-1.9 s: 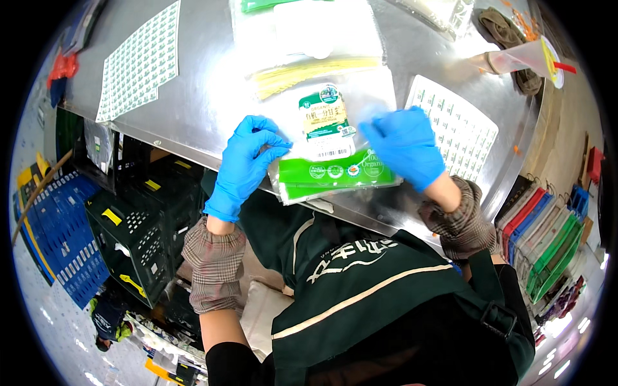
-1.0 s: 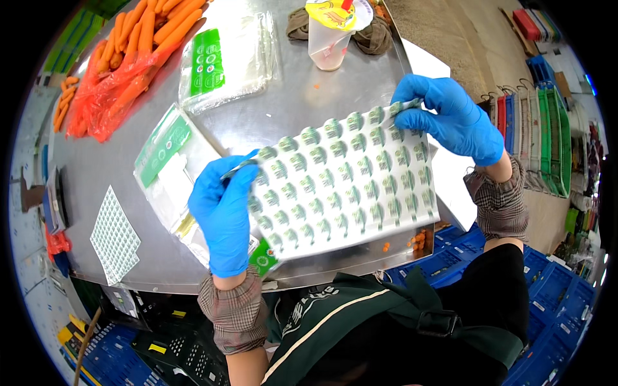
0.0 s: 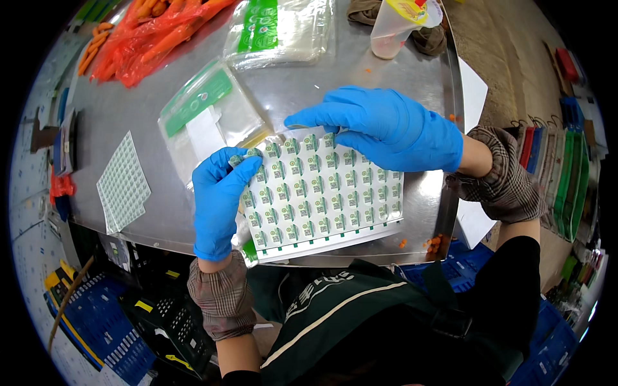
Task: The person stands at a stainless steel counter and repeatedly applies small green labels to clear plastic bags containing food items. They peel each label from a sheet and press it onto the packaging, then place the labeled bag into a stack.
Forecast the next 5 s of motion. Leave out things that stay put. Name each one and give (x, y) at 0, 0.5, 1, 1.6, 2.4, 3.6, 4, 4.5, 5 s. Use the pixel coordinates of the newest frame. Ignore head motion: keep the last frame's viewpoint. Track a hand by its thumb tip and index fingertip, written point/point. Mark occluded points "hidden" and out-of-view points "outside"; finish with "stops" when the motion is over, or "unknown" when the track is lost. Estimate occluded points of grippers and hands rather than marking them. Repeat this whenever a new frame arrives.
sheet of small green labels: (323, 195) (324, 192) (342, 152) (342, 152) (342, 152) (342, 152) (340, 146) (363, 148) (359, 149)
clear bag with green band: (255, 202) (255, 202) (255, 202) (244, 214) hidden hidden hidden hidden hidden
clear bag with green band: hidden hidden hidden hidden hidden (261, 204) (209, 153) (212, 129) (212, 129)
left hand: (253, 162)/(254, 158) (259, 155)/(260, 156) (282, 140)/(277, 126) (235, 225)/(233, 219) (234, 235)/(228, 224) (226, 230)/(221, 219) (185, 214)/(193, 206) (327, 128)/(326, 121) (316, 121)/(321, 120)
right hand: (341, 140)/(294, 124) (344, 137)/(295, 110) (358, 124)/(348, 68) (272, 190)/(243, 172) (273, 198)/(270, 181) (273, 201)/(286, 199) (334, 126)/(338, 118) (375, 122)/(375, 114) (337, 113)/(315, 99)

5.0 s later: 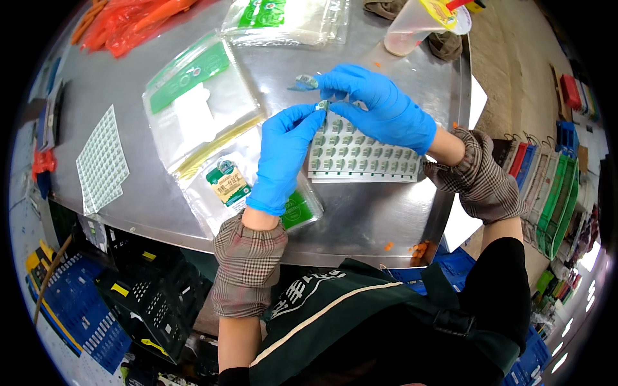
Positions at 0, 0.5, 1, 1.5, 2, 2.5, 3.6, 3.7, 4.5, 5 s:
sheet of small green labels: (363, 150) (339, 149) (314, 157) (314, 157) (314, 157) (314, 157) (314, 157) (314, 157) (365, 150) (354, 164)
clear bag with green band: (239, 185) (239, 185) (247, 193) (202, 130) hidden hidden hidden hidden hidden hidden
clear bag with green band: hidden hidden hidden (240, 200) (179, 150) (183, 130) hidden hidden hidden hidden
clear bag with green band: hidden hidden hidden hidden (239, 199) (217, 189) hidden hidden hidden hidden
clear bag with green band: hidden hidden hidden hidden hidden hidden (192, 155) (190, 131) hidden hidden
left hand: (317, 112)/(322, 111) (293, 98)/(304, 94) (228, 224)/(227, 212) (206, 217)/(201, 207) (191, 213)/(190, 209) (182, 210)/(181, 205) (182, 210)/(187, 206) (186, 214)/(185, 205) (317, 153)/(297, 83) (248, 144)/(249, 139)
right hand: (342, 107)/(322, 88) (331, 123)/(314, 89) (257, 189)/(236, 179) (258, 188)/(245, 173) (256, 193)/(261, 177) (258, 188)/(266, 183) (252, 201)/(264, 204) (258, 198)/(267, 199) (403, 124)/(399, 117) (433, 146)/(429, 140)

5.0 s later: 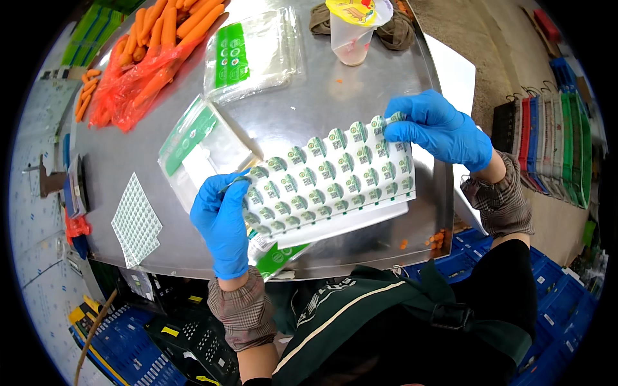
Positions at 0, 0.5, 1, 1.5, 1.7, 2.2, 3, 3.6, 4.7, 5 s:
sheet of small green labels: (328, 179) (307, 205) (315, 200) (363, 133) (363, 133) (363, 133) (363, 133) (363, 133) (361, 137) (352, 146)
clear bag with green band: (264, 220) (264, 220) (264, 220) (264, 220) (264, 220) (224, 192) hidden hidden hidden hidden
left hand: (240, 185)/(240, 181) (236, 193)/(239, 190) (252, 183)/(255, 180) (230, 180)/(228, 166) (241, 243)/(237, 230) (210, 246)/(212, 239) (239, 253)/(233, 244) (249, 250)/(245, 244) (178, 235)/(178, 227) (307, 145)/(301, 132)
right hand: (386, 140)/(387, 135) (367, 151)/(368, 146) (318, 157)/(273, 135) (294, 194)/(268, 149) (276, 217)/(248, 190) (262, 223)/(234, 202) (269, 215)/(263, 201) (276, 216)/(279, 207) (358, 114)/(358, 102) (358, 121)/(360, 114)

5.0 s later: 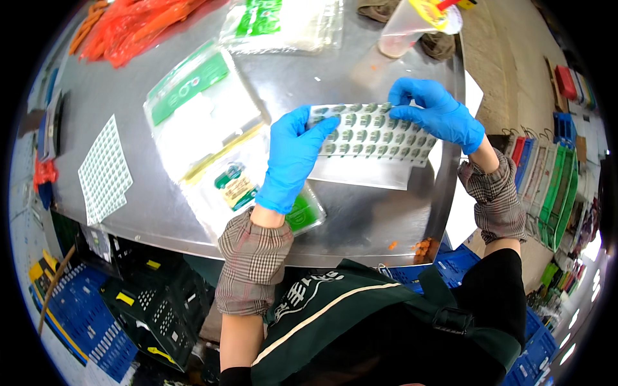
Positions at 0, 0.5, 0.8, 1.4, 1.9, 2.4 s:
sheet of small green labels: (369, 137) (359, 144) (355, 143) (368, 124) stops
clear bag with green band: (246, 188) (246, 188) (246, 188) (246, 188) (242, 193) (190, 139)
left hand: (333, 123)/(327, 107) (320, 116)/(322, 115) (307, 114)/(320, 117) (229, 154)/(230, 135) (215, 212)/(216, 207) (217, 215)/(217, 209)
right hand: (392, 115)/(395, 109) (382, 113)/(374, 106) (327, 108)/(293, 89) (300, 173)/(293, 131) (278, 186)/(253, 167) (270, 186)/(264, 167)

